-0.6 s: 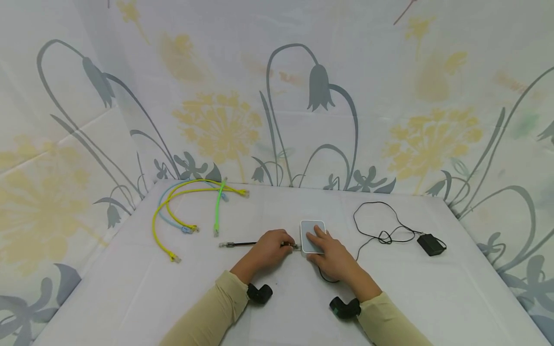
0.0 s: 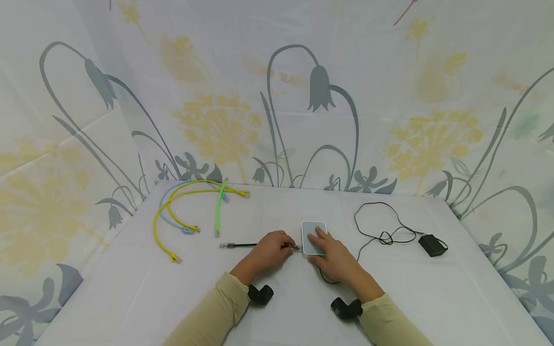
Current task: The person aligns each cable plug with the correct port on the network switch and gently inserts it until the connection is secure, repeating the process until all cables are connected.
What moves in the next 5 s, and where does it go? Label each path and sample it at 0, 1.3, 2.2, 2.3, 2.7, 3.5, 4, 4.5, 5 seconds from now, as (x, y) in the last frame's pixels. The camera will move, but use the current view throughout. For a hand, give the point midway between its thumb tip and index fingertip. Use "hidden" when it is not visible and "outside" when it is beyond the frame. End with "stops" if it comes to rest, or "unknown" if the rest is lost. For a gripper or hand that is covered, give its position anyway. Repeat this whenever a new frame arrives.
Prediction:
short black ethernet cable: (255, 245) (267, 249) stops
left hand: (296, 247) (285, 241) (270, 232) (268, 232) (261, 228) (245, 222) (233, 218) (229, 222) (226, 225)

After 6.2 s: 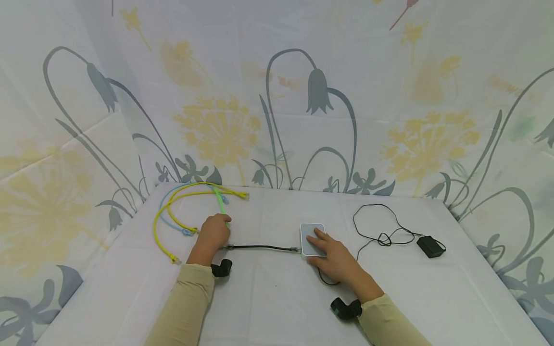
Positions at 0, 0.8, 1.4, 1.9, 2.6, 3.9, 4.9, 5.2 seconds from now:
short green ethernet cable: (222, 208) (208, 211) (216, 225) (218, 227) (224, 232) (240, 238) (245, 241) (248, 241)
left hand: (231, 223) (243, 225) (256, 230) (256, 229) (263, 231) (279, 239) (284, 240) (286, 240)

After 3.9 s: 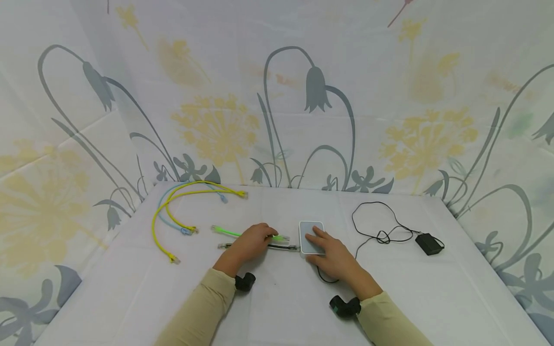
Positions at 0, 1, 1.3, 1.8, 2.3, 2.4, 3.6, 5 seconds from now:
short green ethernet cable: (239, 236) (244, 239) (247, 239) stops
left hand: (278, 237) (283, 239) (285, 239) (286, 239) (287, 239) (288, 239) (292, 241) (293, 240)

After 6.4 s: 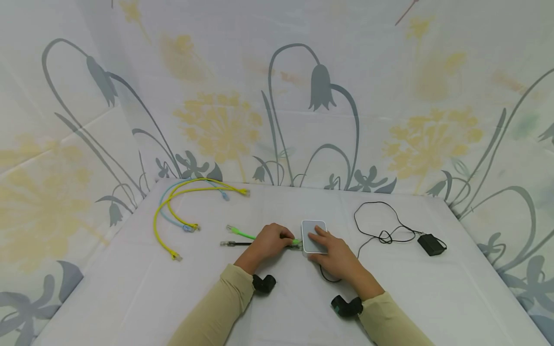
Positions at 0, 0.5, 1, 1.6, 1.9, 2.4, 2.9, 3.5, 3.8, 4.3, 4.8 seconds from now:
short green ethernet cable: (254, 238) (257, 240) (253, 238) (274, 244) stops
left hand: (297, 239) (296, 239) (289, 238) (283, 238) (277, 238) (265, 237) (251, 233) (231, 228) (222, 226) (212, 226) (203, 226)

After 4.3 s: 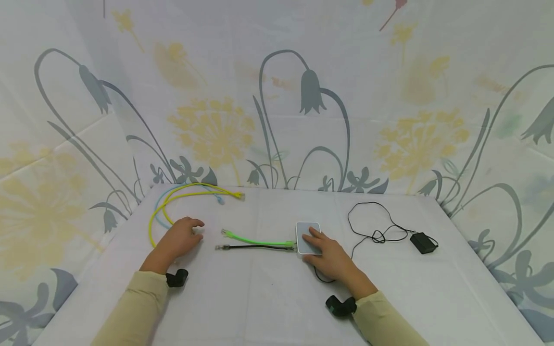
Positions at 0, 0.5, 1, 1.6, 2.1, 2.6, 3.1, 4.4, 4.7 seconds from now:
yellow ethernet cable: (171, 192) (171, 192) (171, 192) (173, 193) (172, 194) (172, 197) (173, 199) (176, 202) (177, 201)
left hand: (207, 230) (198, 230) (194, 232) (198, 230) (204, 229) (211, 227) (217, 224) (225, 219) (228, 218)

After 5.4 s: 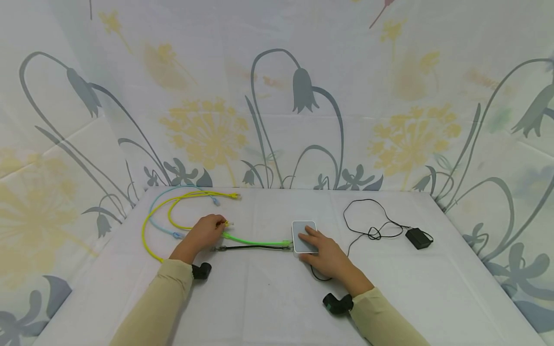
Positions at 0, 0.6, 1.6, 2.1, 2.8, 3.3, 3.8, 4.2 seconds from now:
yellow ethernet cable: (173, 205) (175, 207) (185, 209) (192, 209) (196, 212) (198, 213) (201, 214) (203, 215)
left hand: (229, 223) (235, 225) (250, 228) (258, 230) (265, 232) (270, 233) (275, 234) (279, 235)

